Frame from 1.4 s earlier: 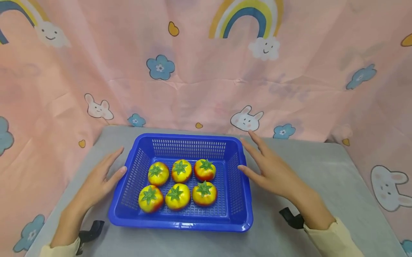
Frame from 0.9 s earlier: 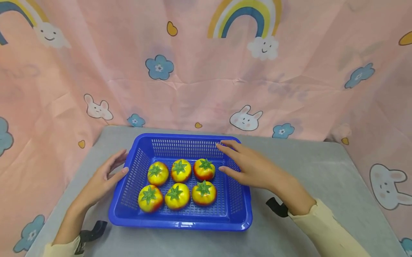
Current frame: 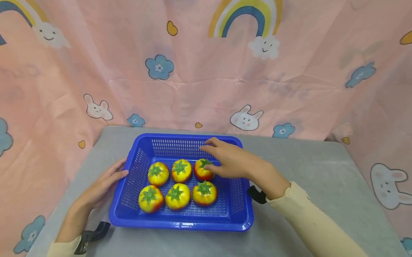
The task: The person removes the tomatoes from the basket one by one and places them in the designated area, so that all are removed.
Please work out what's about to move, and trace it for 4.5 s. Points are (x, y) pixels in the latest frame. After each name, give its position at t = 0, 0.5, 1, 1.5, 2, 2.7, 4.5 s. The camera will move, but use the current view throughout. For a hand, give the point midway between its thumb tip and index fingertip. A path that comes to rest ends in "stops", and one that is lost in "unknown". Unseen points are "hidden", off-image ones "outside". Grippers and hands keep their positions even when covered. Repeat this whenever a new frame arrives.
yellow-red tomato: (204, 170) (204, 170) (203, 170) (203, 170) (204, 169) (203, 160) (254, 153)
right hand: (208, 158) (201, 161) (201, 164) (201, 168) (202, 167) (204, 161) (254, 152)

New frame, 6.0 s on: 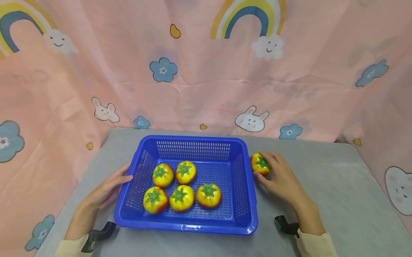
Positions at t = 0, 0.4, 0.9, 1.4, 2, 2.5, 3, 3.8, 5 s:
right hand: (263, 162) (265, 162) (265, 162) (265, 162) (265, 161) (265, 161) (263, 160) (238, 165) (207, 187)

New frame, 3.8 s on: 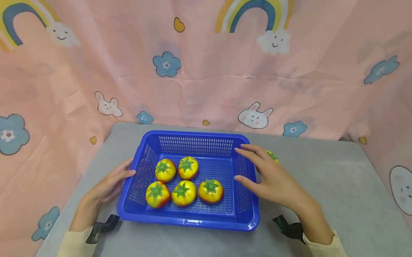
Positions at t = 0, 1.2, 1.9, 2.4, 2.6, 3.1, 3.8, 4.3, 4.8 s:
yellow-red tomato: (210, 191) (210, 191) (210, 191) (210, 192) (210, 192) (208, 191) (210, 185) (216, 174) (228, 169)
right hand: (240, 162) (209, 183) (205, 189) (206, 192) (206, 191) (208, 191) (210, 187) (216, 175) (227, 170)

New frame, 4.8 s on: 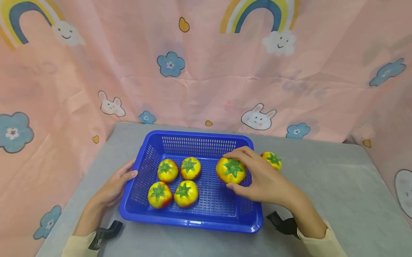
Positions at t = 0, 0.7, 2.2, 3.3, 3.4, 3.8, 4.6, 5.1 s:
yellow-red tomato: (231, 171) (257, 166) (289, 161) (294, 167) stops
right hand: (231, 171) (256, 166) (290, 158) (295, 163) (294, 164) (294, 164) (296, 159) (296, 157)

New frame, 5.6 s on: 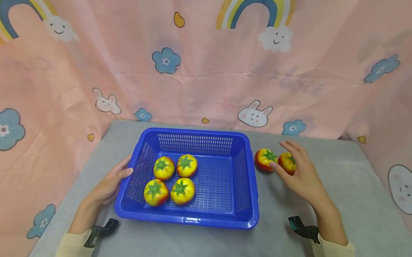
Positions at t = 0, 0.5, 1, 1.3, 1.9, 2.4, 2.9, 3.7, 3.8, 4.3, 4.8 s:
right hand: (280, 154) (265, 149) (245, 141) (229, 138) (202, 143) (192, 152) (188, 159) (187, 163) stops

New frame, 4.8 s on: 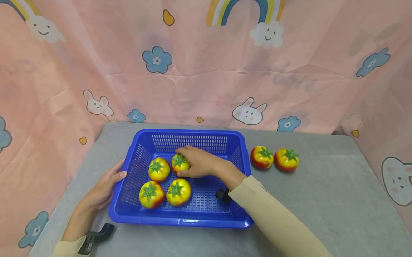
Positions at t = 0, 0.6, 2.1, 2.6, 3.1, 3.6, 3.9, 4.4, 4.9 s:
yellow-red tomato: (182, 164) (186, 156) (211, 156) (229, 155) (245, 156) (261, 157) (269, 158) (278, 156) (290, 154)
right hand: (182, 162) (187, 156) (211, 155) (230, 153) (244, 153) (262, 154) (271, 157) (279, 155) (293, 150)

